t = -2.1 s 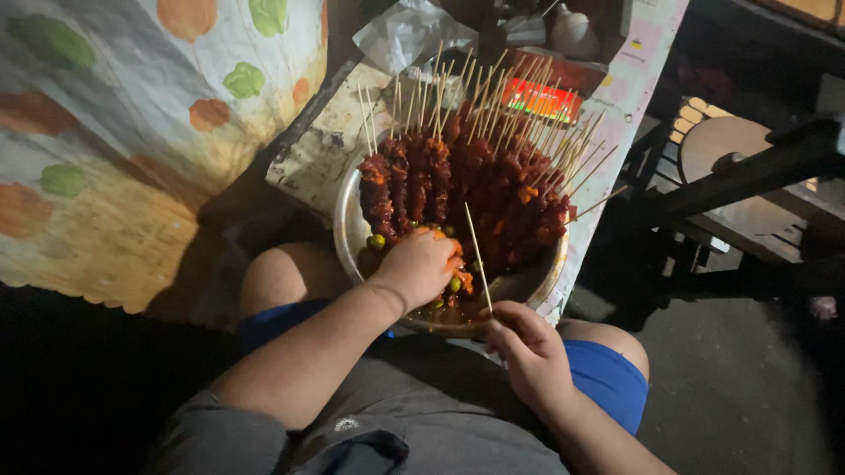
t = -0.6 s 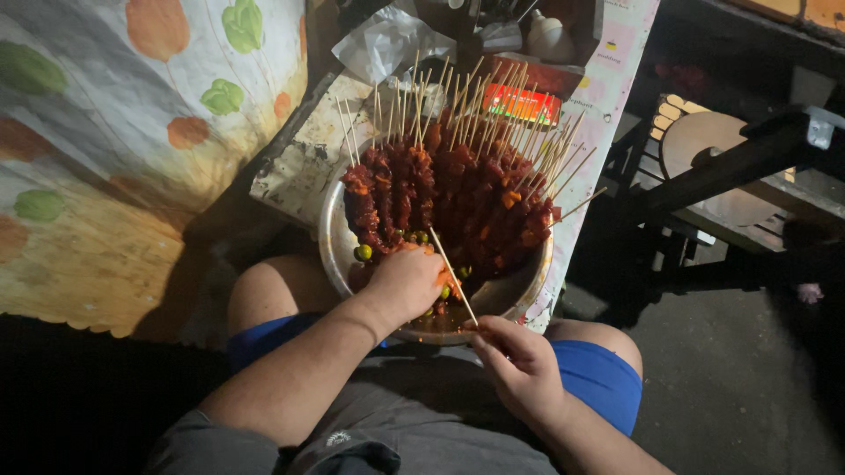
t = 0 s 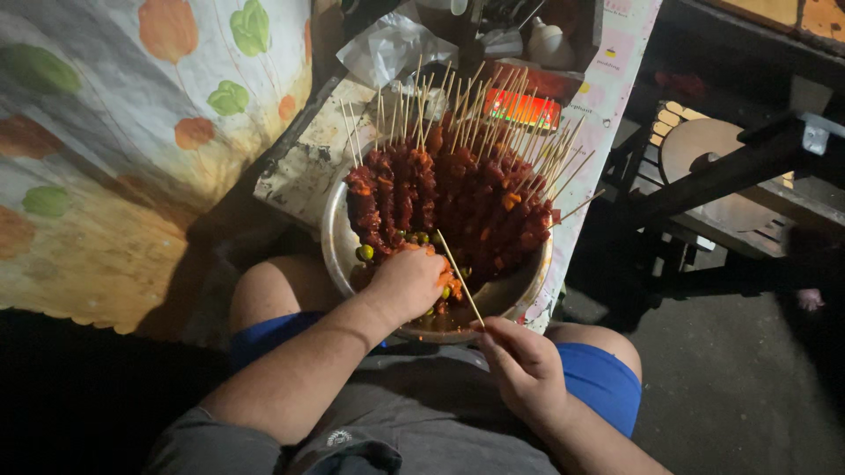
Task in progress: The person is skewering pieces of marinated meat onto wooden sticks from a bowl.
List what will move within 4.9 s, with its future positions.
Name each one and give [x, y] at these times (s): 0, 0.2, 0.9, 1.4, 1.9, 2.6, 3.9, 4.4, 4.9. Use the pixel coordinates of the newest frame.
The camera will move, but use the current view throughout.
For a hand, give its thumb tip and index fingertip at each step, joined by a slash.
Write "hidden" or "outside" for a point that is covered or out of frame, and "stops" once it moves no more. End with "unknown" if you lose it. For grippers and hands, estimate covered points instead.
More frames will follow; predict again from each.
wooden skewer: [461, 280] [463, 279] [515, 261] [525, 263] [535, 257] [525, 261] [516, 263] [488, 269] [470, 280]
left hand: [448, 277]/[438, 275] [450, 264]/[443, 262] [416, 302]/[409, 246] [404, 282]/[403, 268] [437, 298]/[447, 266] [451, 272]/[456, 267] [447, 236]/[454, 229] [436, 207]/[454, 213] [432, 207]/[445, 205]
right hand: [484, 339]/[476, 328] [488, 336]/[484, 321] [524, 325]/[518, 312] [531, 328]/[524, 315] [536, 327]/[527, 317] [530, 329]/[523, 316] [523, 329]/[517, 318] [506, 327]/[497, 323] [496, 340]/[490, 329]

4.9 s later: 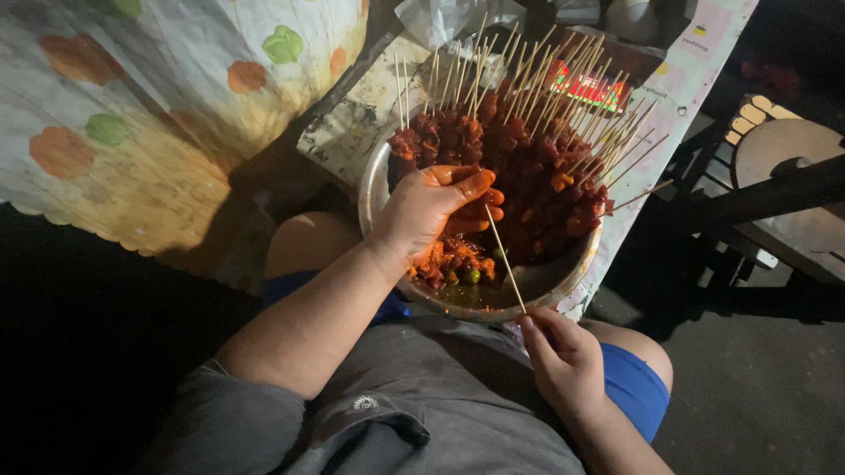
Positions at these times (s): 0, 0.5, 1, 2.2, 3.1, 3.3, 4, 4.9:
wooden skewer: [506, 260] [503, 259] [507, 256] [512, 257] [516, 249] [510, 252] [530, 241] [535, 241]
red marinated meat piece: [477, 198] [477, 203] [484, 212] [500, 219] [510, 238] [505, 244] [526, 234] [530, 232]
left hand: [479, 176]/[492, 177] [484, 187]/[490, 183] [484, 187]/[494, 189] [491, 195]/[502, 200] [519, 243]/[522, 236] [508, 230]/[516, 231] [460, 245]/[463, 239] [457, 255]/[451, 243]
right hand: [525, 325]/[519, 313] [522, 323]/[520, 311] [521, 321]/[522, 312] [525, 321]/[526, 312] [524, 321]/[520, 310] [524, 322]/[521, 314] [533, 314]/[530, 305] [538, 313]/[534, 305]

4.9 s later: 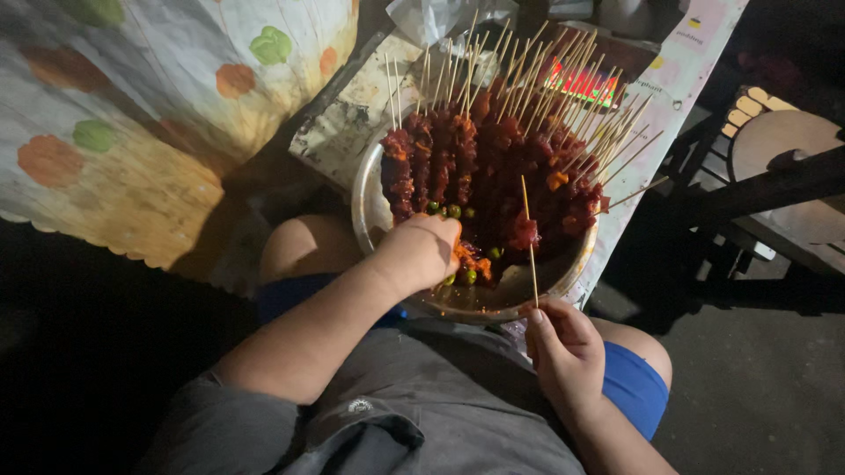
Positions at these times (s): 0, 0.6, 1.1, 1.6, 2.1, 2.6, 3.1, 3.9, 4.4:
wooden skewer: [531, 243] [527, 244] [525, 242] [526, 245] [525, 244] [522, 245] [503, 249] [488, 253] [488, 256]
red marinated meat piece: [526, 234] [522, 234] [520, 234] [522, 237] [519, 234] [517, 235] [498, 243] [485, 251] [486, 256]
red marinated meat piece: hidden [454, 222] [448, 204] [463, 214] [463, 221] [465, 206] [456, 189] [450, 201] [458, 213]
left hand: [453, 257]/[447, 246] [476, 231]/[476, 219] [466, 213]/[471, 198] [472, 213]/[487, 179] [471, 217]/[489, 208] [467, 207]/[479, 193] [447, 169]/[465, 174] [451, 184]/[455, 182] [461, 194]/[463, 194]
right hand: [535, 315]/[531, 307] [532, 315]/[529, 306] [531, 316]/[530, 307] [533, 318]/[530, 309] [532, 318]/[528, 307] [530, 319]/[526, 308] [519, 320]/[516, 311] [511, 323]/[510, 315] [511, 326]/[512, 315]

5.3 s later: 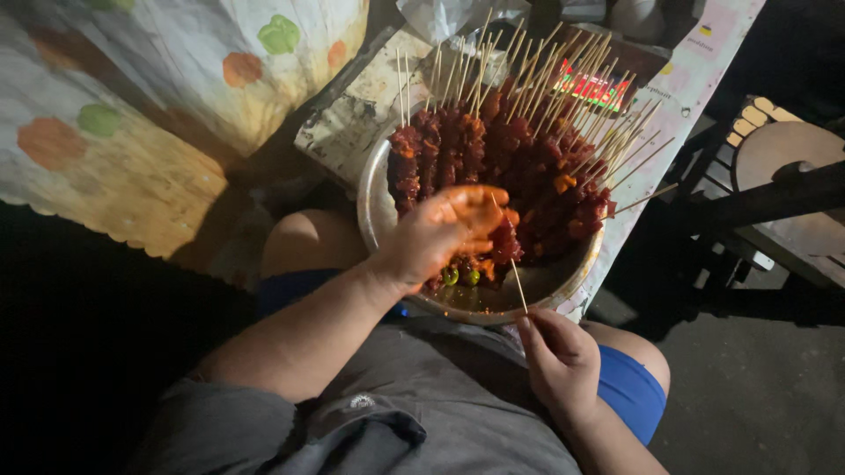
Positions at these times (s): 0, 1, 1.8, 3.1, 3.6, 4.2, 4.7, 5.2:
wooden skewer: [510, 256] [509, 253] [523, 244] [527, 241] [527, 241] [525, 243] [493, 250] [492, 253]
red marinated meat piece: [507, 252] [509, 260] [528, 275] [531, 274] [531, 275] [529, 275] [503, 279] [501, 280]
red marinated meat piece: [503, 234] [508, 241] [524, 255] [528, 254] [528, 255] [525, 256] [497, 264] [494, 263]
red marinated meat strip: hidden hidden hidden hidden [439, 214] [438, 167] [429, 161] [436, 172]
left hand: [494, 219]/[507, 207] [508, 224]/[525, 232] [488, 208]/[488, 180] [420, 222]/[418, 222] [442, 227]/[450, 214] [448, 168]/[452, 161] [413, 143]/[434, 143] [449, 169]/[440, 153]

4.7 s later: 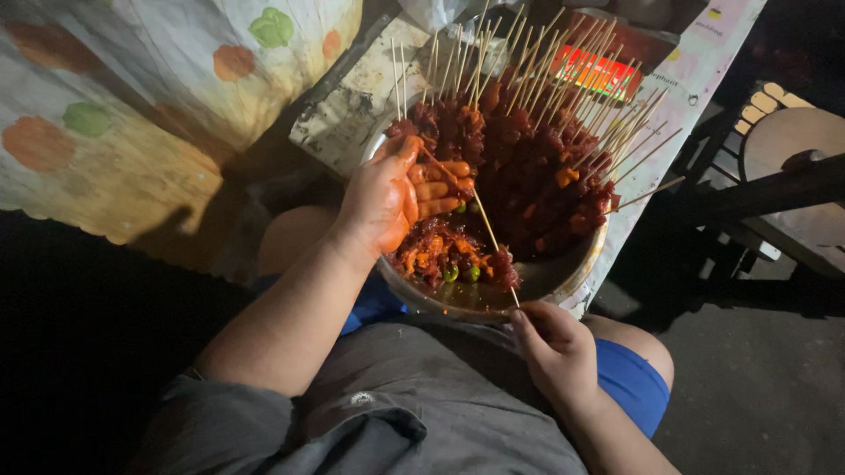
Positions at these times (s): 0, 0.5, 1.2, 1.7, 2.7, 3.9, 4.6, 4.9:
wooden skewer: [495, 247] [494, 250] [495, 250] [494, 251] [522, 240] [495, 251] [500, 252] [502, 251]
red marinated meat piece: [506, 277] [503, 278] [505, 279] [507, 284] [529, 273] [510, 282] stops
red marinated meat piece: [499, 261] [496, 261] [499, 263] [501, 269] [524, 255] [503, 268] stops
red marinated meat strip: [428, 157] [435, 168] [443, 175] [454, 189] [484, 209] [464, 196] [481, 211] [488, 214]
left hand: [411, 138]/[433, 138] [449, 166]/[440, 148] [458, 178]/[447, 159] [471, 191]/[456, 171] [468, 179]/[484, 184] [455, 168]/[466, 163] [469, 189]/[490, 195] [471, 182]/[486, 176]
right hand: [515, 317]/[514, 314] [515, 318]/[511, 315] [514, 320]/[513, 314] [516, 323]/[517, 314] [530, 314]/[532, 307] [517, 323]/[518, 315] stops

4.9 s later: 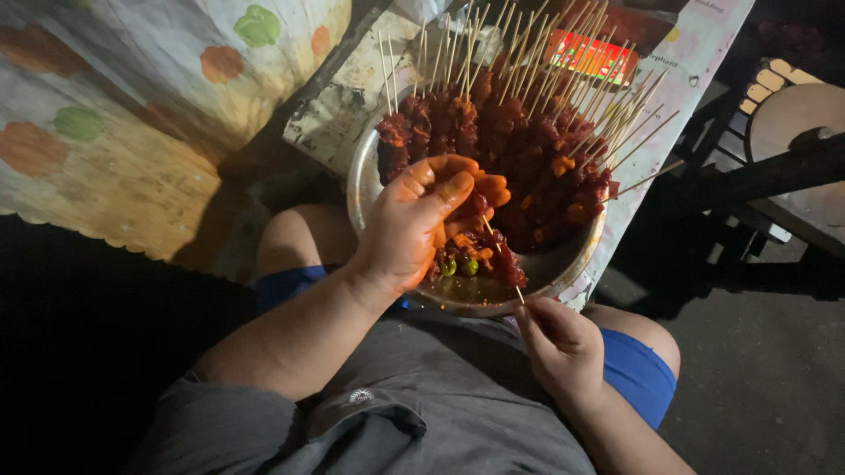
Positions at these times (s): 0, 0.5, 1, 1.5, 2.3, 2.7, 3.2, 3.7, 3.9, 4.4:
wooden skewer: [498, 244] [501, 247] [511, 237] [517, 233] [516, 234] [516, 237] [512, 237] [516, 236] [519, 234] [508, 241]
red marinated meat piece: [511, 277] [514, 279] [522, 271] [525, 266] [525, 268] [524, 271] [521, 270] [525, 270] [527, 268] [518, 273]
red marinated meat piece: [504, 261] [508, 263] [516, 254] [519, 247] [518, 248] [519, 251] [516, 250] [518, 250] [521, 248] [511, 253]
red marinated meat strip: [478, 207] [494, 226] [511, 229] [511, 222] [510, 224] [511, 225] [508, 226] [510, 226] [513, 223] [502, 230]
left hand: [459, 175]/[475, 168] [491, 209]/[509, 189] [496, 232]/[513, 219] [402, 205]/[399, 206] [392, 240]/[396, 241] [397, 247]/[398, 245] [395, 251]/[394, 250] [390, 262]/[382, 261] [391, 273]/[396, 267] [461, 186]/[472, 175]

